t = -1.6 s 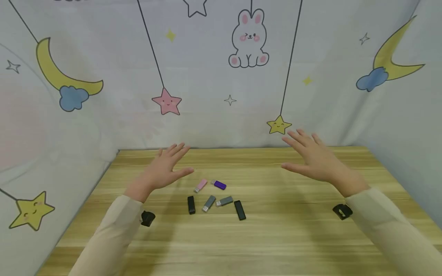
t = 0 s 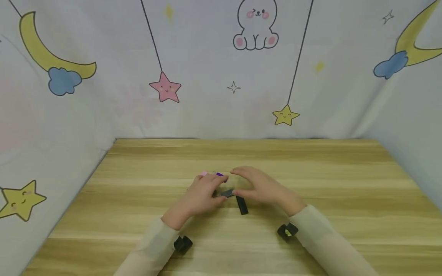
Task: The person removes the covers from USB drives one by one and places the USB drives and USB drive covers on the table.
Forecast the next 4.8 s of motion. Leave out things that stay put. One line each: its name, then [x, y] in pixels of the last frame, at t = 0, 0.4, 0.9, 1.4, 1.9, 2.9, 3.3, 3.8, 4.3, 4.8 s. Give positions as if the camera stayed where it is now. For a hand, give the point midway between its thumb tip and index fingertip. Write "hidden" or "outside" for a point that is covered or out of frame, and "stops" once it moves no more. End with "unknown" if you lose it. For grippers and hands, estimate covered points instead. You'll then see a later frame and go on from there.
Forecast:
gray USB drive: [228, 193] [228, 193] [228, 193] [226, 194] [229, 190] [235, 186] stops
right hand: [228, 181] [222, 184] [224, 191] [225, 193] [225, 191] [229, 186] stops

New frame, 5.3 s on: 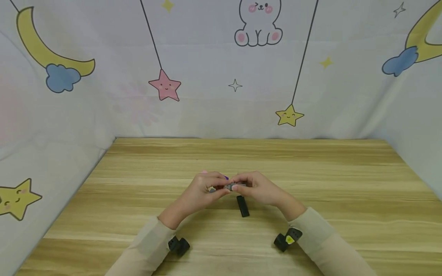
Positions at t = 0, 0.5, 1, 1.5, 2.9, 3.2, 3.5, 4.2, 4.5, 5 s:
gray USB drive: [238, 185] [238, 185] [239, 185] [240, 182] [284, 148] [284, 148] [285, 152] [283, 157] [282, 161] [281, 163]
clear USB cap: [228, 187] [228, 187] [228, 186] [229, 185] [265, 152] [268, 153] [270, 154] [269, 159] [271, 161] hidden
left hand: [228, 189] [228, 188] [227, 188] [228, 186] [262, 153] [266, 153] [267, 154] [265, 158] [266, 161] [267, 164]
right hand: [226, 185] [225, 186] [226, 184] [228, 183] [277, 148] [276, 146] [277, 147] [277, 152] [276, 157] [275, 159]

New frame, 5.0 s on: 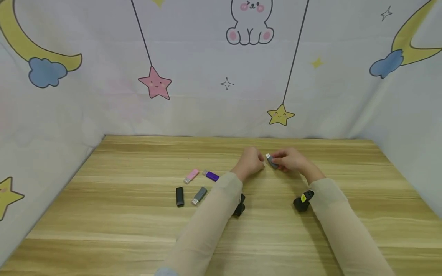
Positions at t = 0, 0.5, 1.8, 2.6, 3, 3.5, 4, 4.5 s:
left hand: [258, 163] [259, 163] [261, 164] [263, 160] [260, 155] [246, 163] [231, 190] [224, 205]
right hand: [266, 158] [267, 160] [269, 162] [270, 156] [267, 153] [256, 167] [241, 187] [230, 196]

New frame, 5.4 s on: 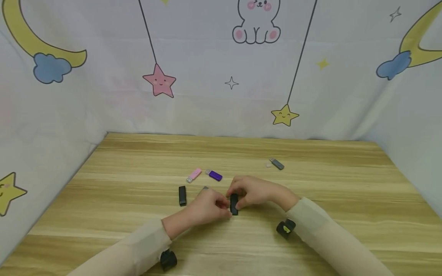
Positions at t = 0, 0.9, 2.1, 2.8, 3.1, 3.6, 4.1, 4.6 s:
black USB drive: [234, 202] [236, 203] [239, 194] [244, 188] [246, 189] [245, 192] [246, 195] [245, 196]
black USB cap: [235, 212] [230, 210] [229, 197] [234, 190] [235, 190] [235, 194] stops
left hand: [227, 210] [228, 212] [226, 197] [232, 189] [233, 190] [231, 192] [232, 195] [235, 197]
right hand: [228, 201] [231, 204] [235, 195] [238, 190] [239, 190] [237, 193] [236, 197] [235, 197]

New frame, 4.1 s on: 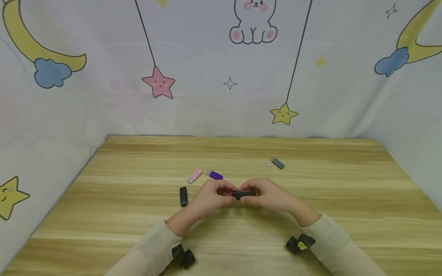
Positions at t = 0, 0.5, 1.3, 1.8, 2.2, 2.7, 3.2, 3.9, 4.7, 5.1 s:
black USB drive: [246, 194] [245, 195] [245, 197] [245, 197] [245, 197] [245, 198] [245, 195] [249, 188] [257, 166] [260, 153]
black USB cap: [235, 195] [236, 196] [236, 197] [236, 197] [236, 198] [237, 198] [236, 196] [238, 188] [238, 169] [240, 157]
left hand: [232, 194] [235, 196] [237, 197] [238, 198] [238, 197] [237, 198] [237, 196] [238, 189] [239, 170] [241, 158]
right hand: [236, 196] [236, 197] [236, 199] [234, 199] [234, 199] [235, 200] [236, 197] [239, 189] [249, 166] [252, 153]

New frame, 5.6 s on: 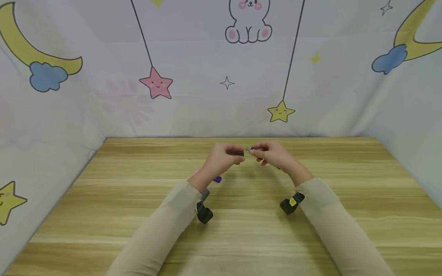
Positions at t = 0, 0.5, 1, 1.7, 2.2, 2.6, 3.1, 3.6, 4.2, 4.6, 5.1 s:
black USB drive: [255, 150] [255, 155] [253, 159] [252, 161] stops
black USB cap: [240, 153] [242, 155] [241, 157] [242, 160] stops
right hand: [246, 150] [245, 150] [245, 156] [245, 158] [246, 159] [246, 159] [245, 160] [244, 160] [245, 160] [245, 159] [247, 155]

